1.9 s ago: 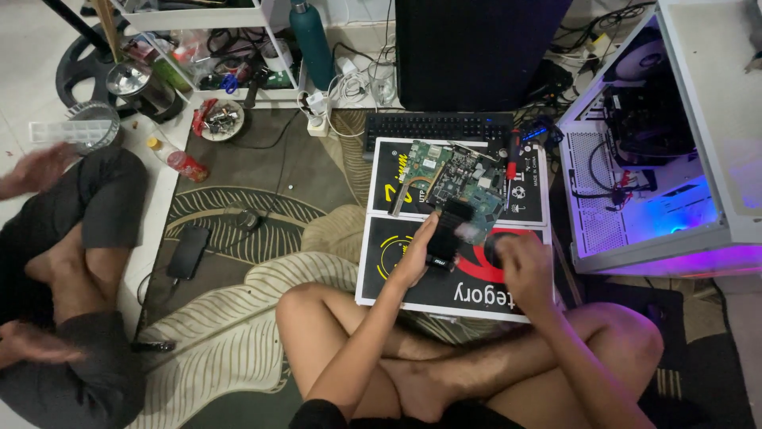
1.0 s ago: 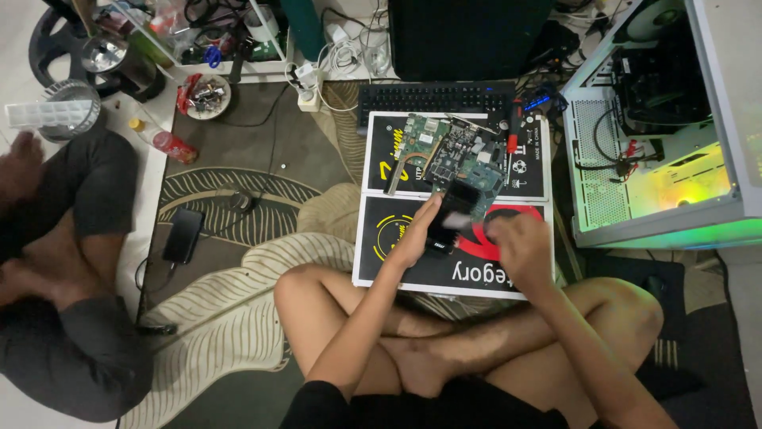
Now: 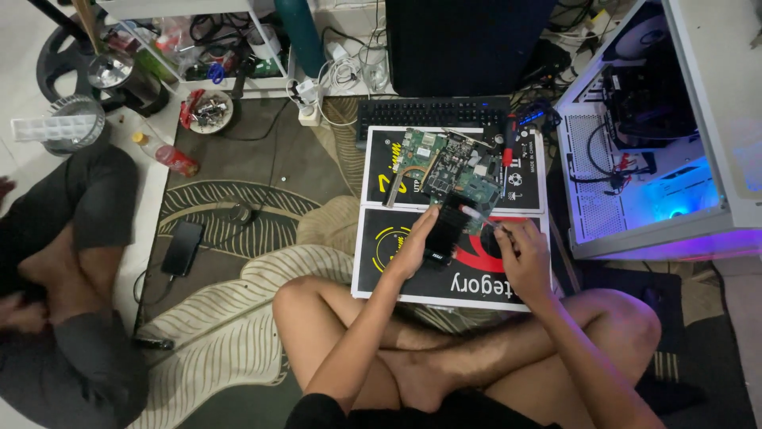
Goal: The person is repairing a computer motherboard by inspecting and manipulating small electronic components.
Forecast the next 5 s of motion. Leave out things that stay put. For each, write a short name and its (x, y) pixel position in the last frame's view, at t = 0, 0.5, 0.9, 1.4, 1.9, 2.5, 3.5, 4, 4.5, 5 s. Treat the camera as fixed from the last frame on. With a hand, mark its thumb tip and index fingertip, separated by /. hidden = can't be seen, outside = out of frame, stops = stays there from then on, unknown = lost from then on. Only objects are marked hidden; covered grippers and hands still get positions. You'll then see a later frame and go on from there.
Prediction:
black finned heatsink: (448, 230) (449, 227) (448, 222) (452, 225) (449, 221) (437, 233) (447, 230) (449, 232) (448, 221) (468, 232)
left hand: (443, 207)/(447, 200) (443, 203)/(443, 200) (445, 206)/(444, 201) (444, 210)/(454, 207) (438, 207)/(446, 209) (429, 207)/(445, 201) (437, 213)/(451, 204) (439, 213)/(452, 205) (460, 233)/(446, 201) (478, 258)/(464, 231)
right hand: (496, 234)/(497, 232) (498, 230)/(498, 228) (499, 229)/(496, 231) (502, 230)/(502, 240) (485, 239)/(491, 237) (481, 246)/(485, 241) (494, 246)/(489, 246) (504, 236)/(501, 238) (508, 229)/(503, 226) (503, 250)/(505, 241)

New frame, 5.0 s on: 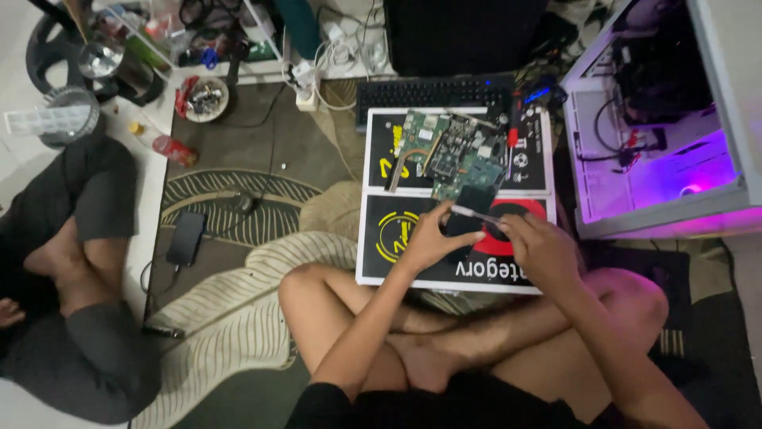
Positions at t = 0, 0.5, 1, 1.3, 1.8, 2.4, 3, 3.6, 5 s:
black finned heatsink: (468, 214) (463, 222) (464, 222) (461, 222) (451, 213) (433, 222) (443, 226) (441, 230) (444, 218)
red and white toothbrush: (495, 220) (496, 226) (499, 224) (521, 214) (508, 216) (510, 217) (474, 260) (470, 250) (492, 225)
left hand: (479, 240)/(464, 213) (478, 242)/(464, 215) (478, 241)/(464, 215) (478, 240)/(466, 216) (442, 187)/(445, 187) (417, 187)/(437, 185) (439, 196)/(439, 194) (436, 205)/(441, 198) (427, 195)/(444, 187)
right hand: (504, 231)/(505, 222) (516, 224)/(514, 223) (510, 224)/(509, 221) (525, 224)/(523, 220) (512, 224)/(514, 220) (514, 222)/(515, 221) (493, 258)/(485, 254) (478, 248)/(477, 242) (494, 229)/(493, 228)

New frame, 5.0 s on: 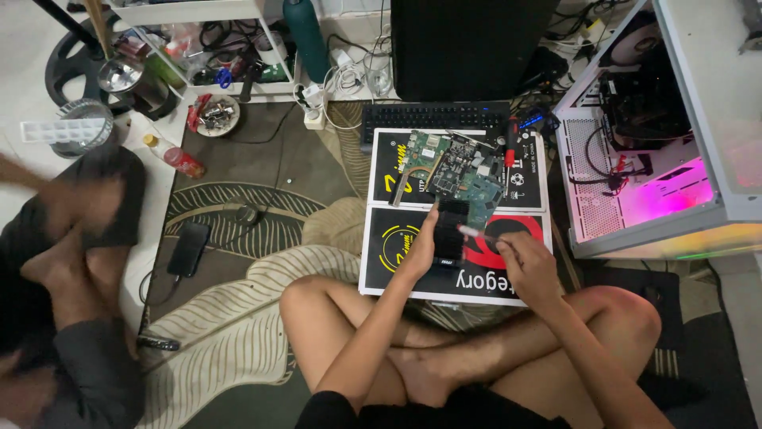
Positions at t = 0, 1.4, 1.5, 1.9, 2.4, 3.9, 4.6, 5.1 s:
red and white toothbrush: (497, 241) (509, 223) (487, 250) (497, 229) (486, 239) (510, 230) (510, 229) (522, 217)
left hand: (435, 209)/(450, 202) (447, 218)/(459, 208) (447, 217)/(458, 209) (448, 218)/(457, 208) (447, 216)/(459, 206) (478, 231)/(475, 214) (476, 237)/(464, 213) (480, 251)/(470, 224)
right hand: (498, 245)/(498, 243) (493, 234)/(502, 244) (486, 243)/(493, 247) (488, 234)/(504, 242) (486, 245)/(495, 242) (507, 232)/(512, 237) (511, 229)/(513, 247) (526, 221)/(521, 239)

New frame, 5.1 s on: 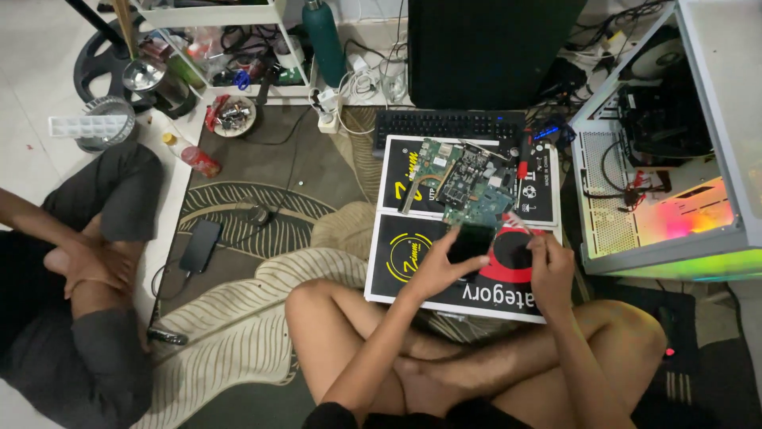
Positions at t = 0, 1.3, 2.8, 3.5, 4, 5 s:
black finned heatsink: (470, 244) (473, 276) (476, 275) (469, 272) (475, 275) (473, 269)
red and white toothbrush: (532, 234) (524, 301) (493, 288) (540, 276) (497, 287) (509, 280)
left hand: (488, 265)/(480, 237) (489, 292)/(485, 267) (485, 294)/(486, 267) (483, 290)/(483, 263) (484, 294)/(485, 266) (489, 286)/(488, 261)
right hand: (536, 237)/(530, 255) (517, 317)/(507, 324) (502, 293)/(504, 284) (542, 275)/(540, 274) (506, 284)/(512, 279) (512, 279)/(516, 279)

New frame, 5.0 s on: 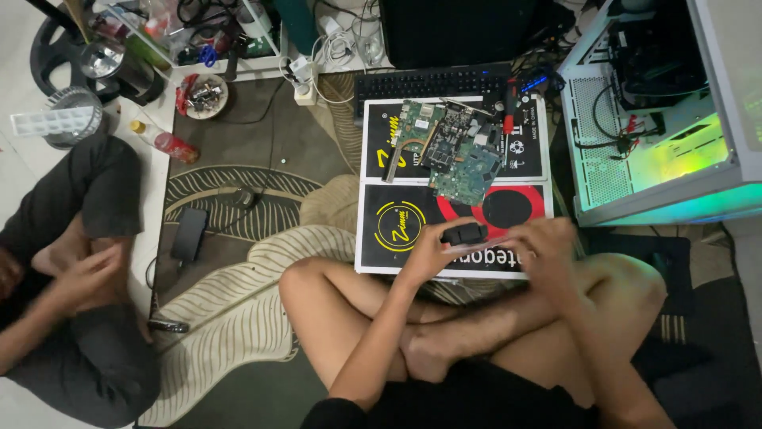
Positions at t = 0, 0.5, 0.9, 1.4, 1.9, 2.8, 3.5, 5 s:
black finned heatsink: (463, 235) (464, 232) (446, 209) (444, 197) (449, 204) (444, 200) (446, 202) (450, 217)
red and white toothbrush: (501, 242) (530, 232) (505, 198) (476, 231) (481, 227) (481, 219) (478, 224) (523, 196)
left hand: (481, 251)/(478, 225) (478, 249)/(476, 219) (468, 223)/(460, 207) (435, 173)/(454, 186) (440, 180)/(460, 188) (427, 178)/(454, 188) (433, 177)/(459, 193) (461, 248)/(445, 197)
right hand: (505, 241)/(508, 240) (526, 233)/(519, 242) (516, 209)/(503, 210) (478, 226)/(483, 227) (485, 222)/(490, 230) (486, 223)/(488, 222) (479, 225)/(481, 224) (533, 203)/(509, 215)

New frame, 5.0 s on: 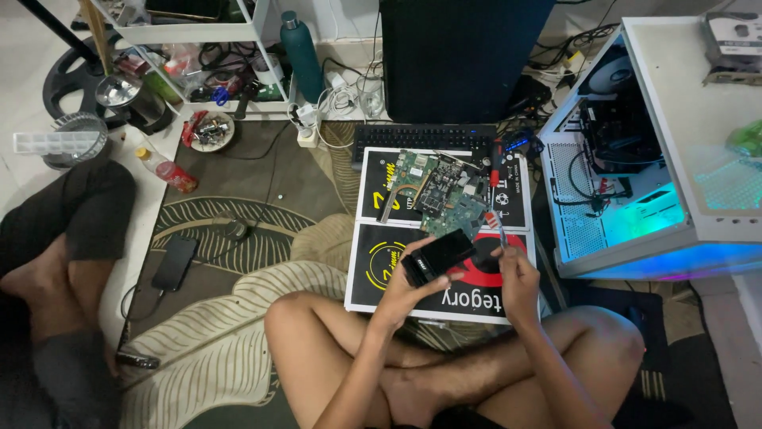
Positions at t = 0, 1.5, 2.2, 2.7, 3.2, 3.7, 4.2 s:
black finned heatsink: (438, 256) (446, 265) (442, 262) (446, 269) (448, 270) (441, 264) (446, 263)
red and white toothbrush: (504, 243) (504, 238) (489, 252) (508, 268) (481, 281) (516, 251) (483, 285)
left hand: (447, 285)/(434, 238) (459, 283)/(448, 242) (461, 274)/(452, 249) (458, 281)/(454, 252) (459, 287)/(456, 254) (462, 279)/(455, 252) (458, 285)/(457, 253)
right hand: (512, 250)/(491, 260) (509, 248)/(495, 252) (495, 260)/(486, 259) (502, 270)/(506, 275) (484, 278)/(492, 278) (517, 259)/(515, 262) (482, 281)/(488, 276)

